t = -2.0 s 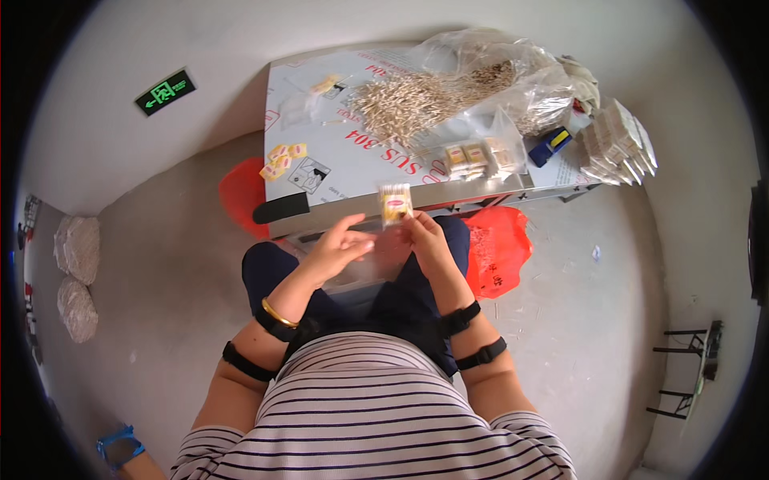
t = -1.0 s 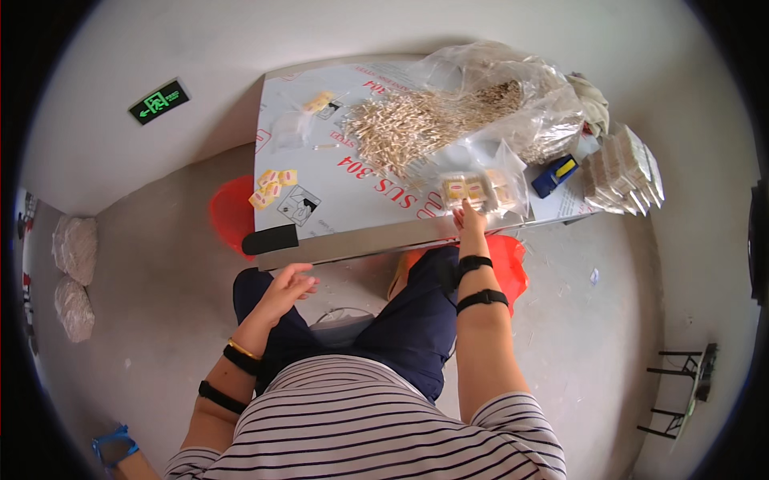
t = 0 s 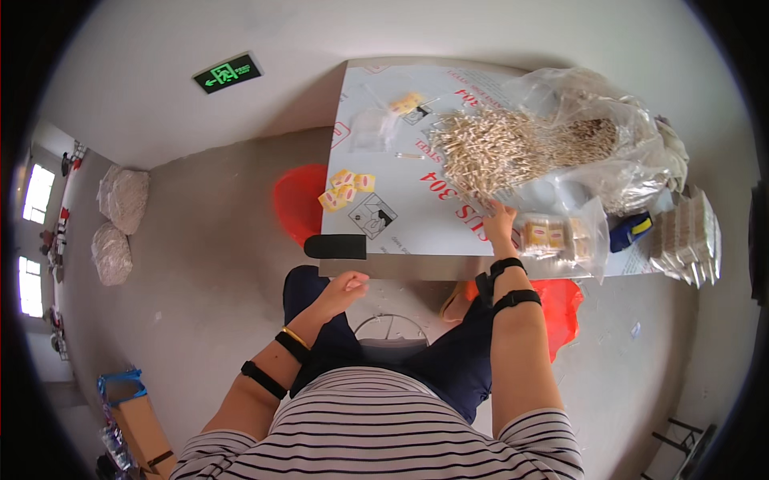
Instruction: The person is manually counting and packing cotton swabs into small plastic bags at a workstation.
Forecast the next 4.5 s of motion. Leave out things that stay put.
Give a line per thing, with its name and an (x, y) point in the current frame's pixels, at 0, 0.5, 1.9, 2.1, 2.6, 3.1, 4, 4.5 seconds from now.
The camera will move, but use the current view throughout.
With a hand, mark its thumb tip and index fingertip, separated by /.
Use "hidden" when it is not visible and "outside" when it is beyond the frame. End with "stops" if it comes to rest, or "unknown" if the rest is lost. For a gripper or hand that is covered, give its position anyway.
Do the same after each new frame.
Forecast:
bunch of wooden cotton swabs: hidden hidden (410, 187) (419, 185) (411, 207) (406, 198) (405, 212) (407, 210)
left hand: (366, 288)/(366, 280) (375, 262)/(376, 256) (404, 204)/(407, 180) (428, 198)/(430, 178) (403, 224)/(411, 209) (417, 233)/(413, 196) (378, 219)/(386, 206) (379, 219)/(380, 212)
right hand: (486, 218)/(490, 199) (450, 202)/(453, 194) (450, 225)/(456, 225) (450, 226)/(456, 225) (450, 225)/(456, 225) (451, 226)/(456, 225) (452, 225)/(457, 225) (436, 229)/(441, 224)

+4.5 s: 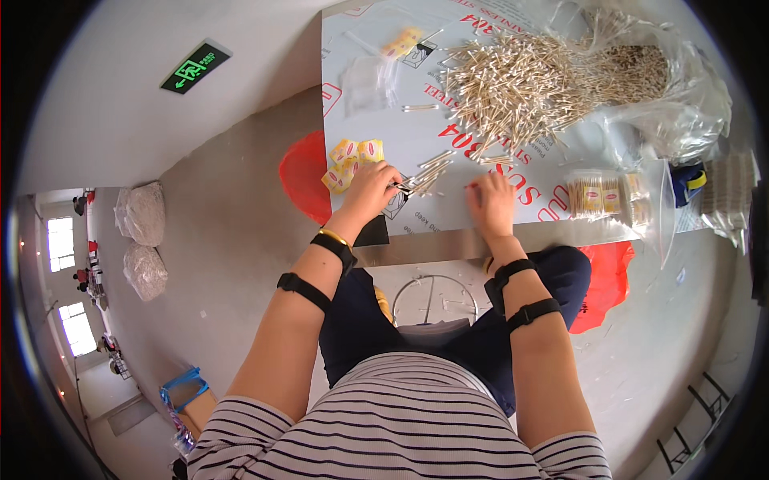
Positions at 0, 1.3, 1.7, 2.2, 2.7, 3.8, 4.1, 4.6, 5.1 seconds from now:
bunch of wooden cotton swabs: (427, 174) (426, 171) (432, 184) (436, 190) (444, 187) (427, 190) stops
left hand: (395, 189)/(395, 182) (421, 149)/(417, 148) (426, 172)/(421, 168) (438, 215)/(433, 182) (449, 217)/(441, 174) (433, 214)/(410, 178) (435, 209)/(412, 173) (428, 222)/(405, 187) (440, 217)/(412, 183)
right hand: (466, 192)/(471, 185) (447, 199)/(447, 197) (441, 205)/(444, 203) (463, 211)/(462, 198) (456, 211)/(462, 176) (431, 212)/(439, 171) (428, 211)/(435, 171) (442, 193)/(431, 170) (427, 210)/(427, 174)

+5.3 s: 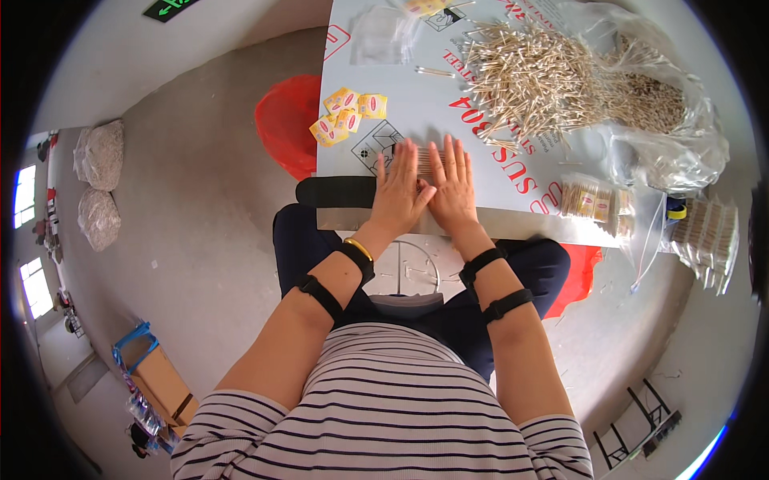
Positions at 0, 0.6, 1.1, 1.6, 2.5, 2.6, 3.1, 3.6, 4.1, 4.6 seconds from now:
right hand: (422, 181)/(434, 143) (414, 185)/(435, 146) (411, 181)/(433, 141) (413, 179)/(428, 140) (431, 154)/(432, 153) (432, 174)/(433, 166) (459, 242)/(458, 229) (596, 303)/(599, 299) (507, 156)/(506, 145) (481, 186)/(482, 184)

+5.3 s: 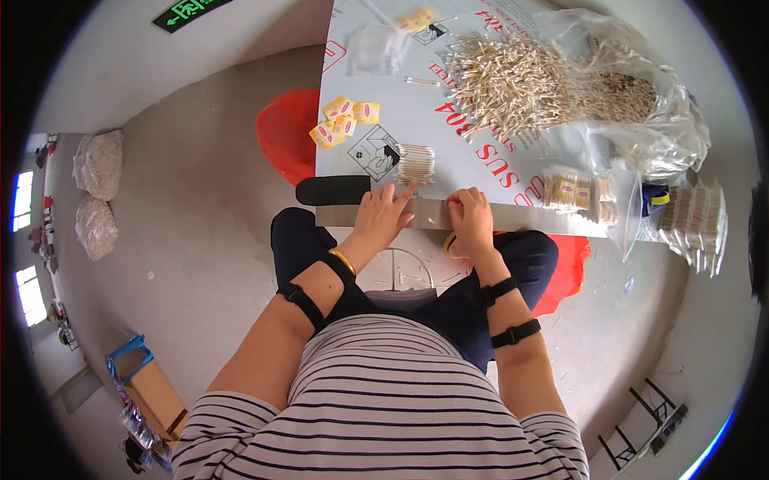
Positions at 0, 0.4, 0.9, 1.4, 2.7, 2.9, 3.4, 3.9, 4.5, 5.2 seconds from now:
few wooden cotton swabs: hidden hidden hidden hidden hidden hidden (476, 131) (419, 133) (430, 130) (428, 131)
left hand: (408, 215)/(418, 180) (412, 209)/(415, 172) (416, 201)/(414, 168) (412, 207)/(412, 170) (411, 196)/(406, 160) (413, 195)/(405, 158) (406, 192)/(396, 155) (413, 183)/(401, 148) (420, 149)/(418, 116) (414, 128)/(413, 120)
right hand: (453, 203)/(452, 199) (439, 202)/(439, 183) (439, 195)/(437, 177) (440, 197)/(444, 173) (426, 203)/(445, 167) (436, 193)/(447, 166) (486, 144)/(478, 123) (421, 140)/(419, 134) (506, 192)/(523, 179) (453, 146)/(460, 138)

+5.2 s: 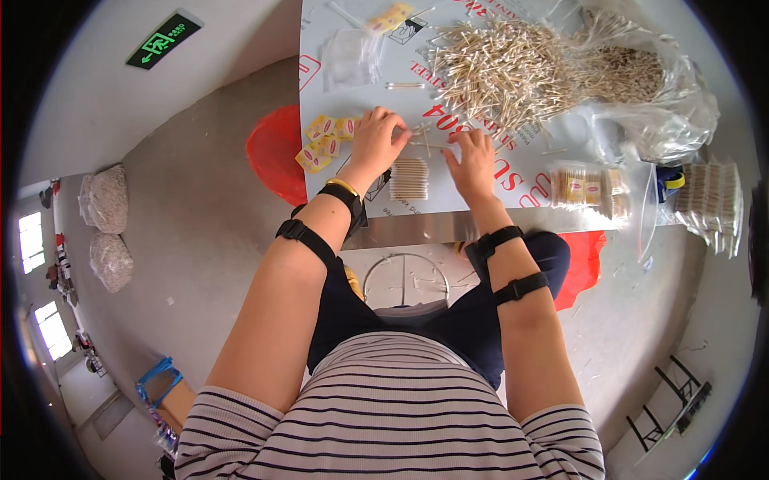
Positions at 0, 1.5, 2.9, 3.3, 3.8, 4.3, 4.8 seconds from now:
few wooden cotton swabs: (419, 138) (416, 145) (408, 144) (414, 145) (403, 147) hidden hidden
yellow paper label: (347, 127) (347, 127) (347, 127) (347, 127) (347, 127) (372, 131) (359, 121)
left hand: (405, 136)/(401, 129) (404, 166)/(405, 135) (388, 150)/(388, 144) (394, 144)/(404, 131) (392, 164)/(382, 130) (389, 162)/(373, 128) (377, 150)/(372, 119)
right hand: (449, 150)/(454, 142) (445, 147)/(439, 139) (427, 143)/(431, 142) (447, 146)/(448, 141) (416, 171)/(429, 136) (410, 170)/(420, 135) (412, 169)/(419, 134)

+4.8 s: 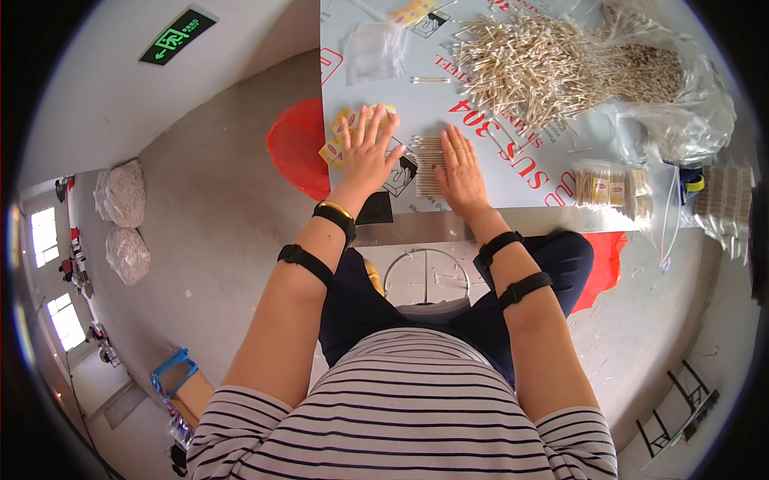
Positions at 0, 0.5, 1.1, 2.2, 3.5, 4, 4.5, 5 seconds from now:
left hand: (403, 146)/(398, 114) (431, 174)/(413, 133) (435, 166)/(421, 127) (438, 178)/(433, 143) (414, 154)/(410, 129) (271, 229)/(250, 220) (423, 157)/(416, 126) (442, 168)/(428, 138)

